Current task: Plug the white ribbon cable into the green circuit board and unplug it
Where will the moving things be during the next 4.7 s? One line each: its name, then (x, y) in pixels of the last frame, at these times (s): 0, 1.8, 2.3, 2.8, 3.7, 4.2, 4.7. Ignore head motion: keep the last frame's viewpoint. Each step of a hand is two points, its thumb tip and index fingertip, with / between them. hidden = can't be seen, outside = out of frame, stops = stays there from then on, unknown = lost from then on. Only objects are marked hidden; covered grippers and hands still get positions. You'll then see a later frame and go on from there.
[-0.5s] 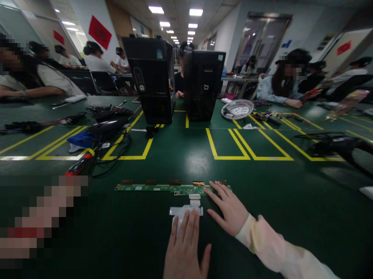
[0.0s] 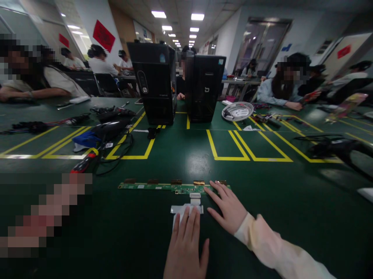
long green circuit board: (175, 188) (282, 212) (305, 200) (324, 191) (328, 185) stops
white ribbon cable: (180, 212) (253, 206) (272, 192) (290, 180) (298, 175) (298, 180) (276, 187)
left hand: (205, 237)/(201, 212) (142, 221)/(141, 204) stops
right hand: (209, 208)/(205, 188) (276, 232)/(277, 212) unknown

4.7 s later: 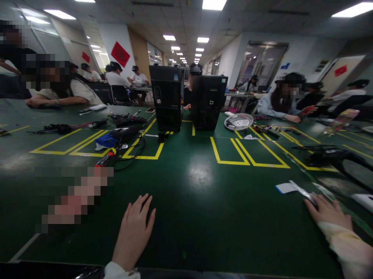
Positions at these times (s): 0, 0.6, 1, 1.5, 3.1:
white ribbon cable: (275, 191) (248, 198) (199, 216) (174, 225) (172, 220)

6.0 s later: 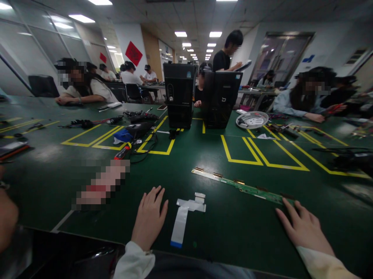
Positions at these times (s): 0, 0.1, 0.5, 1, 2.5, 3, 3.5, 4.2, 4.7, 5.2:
long green circuit board: hidden (235, 185) (222, 184) (209, 186) (192, 185) stops
white ribbon cable: (183, 212) (183, 212) (183, 212) (183, 212) (182, 206) (189, 207) (191, 204) stops
left hand: (167, 201)/(165, 189) (167, 202)/(165, 189) (167, 201)/(165, 189) (167, 201)/(165, 189) (201, 220)/(204, 204) (212, 224)/(211, 206) (214, 221)/(214, 204) (215, 220)/(214, 203) (216, 220)/(214, 203) (218, 218)/(216, 201)

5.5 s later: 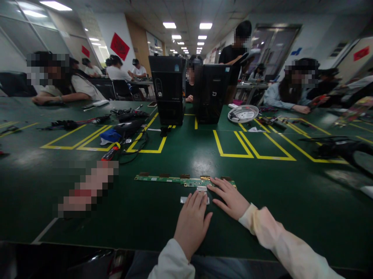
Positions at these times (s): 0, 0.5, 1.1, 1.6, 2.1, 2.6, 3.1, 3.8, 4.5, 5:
long green circuit board: (185, 181) (185, 181) (185, 181) (186, 181) (186, 180) (186, 180) (186, 180) (185, 181) (221, 178) (269, 176)
white ribbon cable: (184, 201) (184, 202) (184, 201) (184, 201) (189, 205) (189, 205) (186, 201) (188, 207) (218, 202) (257, 187)
left hand: (210, 213)/(209, 197) (210, 212)/(208, 197) (209, 211)/(209, 197) (207, 211)/(208, 196) (203, 209)/(209, 196) (203, 210)/(209, 196) (208, 212)/(209, 195) (156, 212)/(156, 196) (150, 213)/(149, 197) (150, 214)/(149, 198)

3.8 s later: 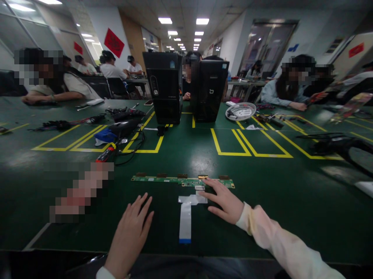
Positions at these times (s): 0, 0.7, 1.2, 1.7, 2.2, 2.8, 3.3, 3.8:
long green circuit board: (182, 181) (218, 177) (266, 175) (307, 172) (313, 172) (315, 174) stops
white ribbon cable: (186, 208) (216, 201) (254, 185) (285, 172) (290, 173) (296, 184) (262, 186) (196, 204)
left hand: (153, 213)/(153, 197) (148, 215)/(146, 198) stops
right hand: (208, 208)/(199, 192) (239, 214)/(230, 193) unknown

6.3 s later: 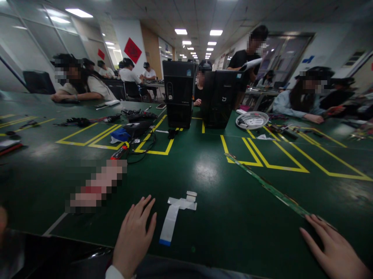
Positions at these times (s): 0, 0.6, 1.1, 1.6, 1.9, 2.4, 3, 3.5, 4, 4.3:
long green circuit board: (273, 190) (211, 184) (189, 182) stops
white ribbon cable: (174, 210) (174, 210) (174, 210) (174, 210) (176, 206) (186, 204) (187, 203) stops
left hand: (156, 215)/(155, 199) (156, 215)/(155, 200) (156, 215)/(155, 199) (164, 215)/(166, 200) (189, 215)/(193, 200) (210, 218)/(210, 201) (214, 217)/(210, 199) (212, 216)/(210, 198) (210, 215)/(210, 197) (206, 212)/(210, 196)
right hand: (301, 232)/(299, 213) (252, 206)/(246, 190) (226, 205)/(221, 187) (220, 203)/(214, 188) (216, 200)/(210, 187) (216, 201)/(210, 188) stops

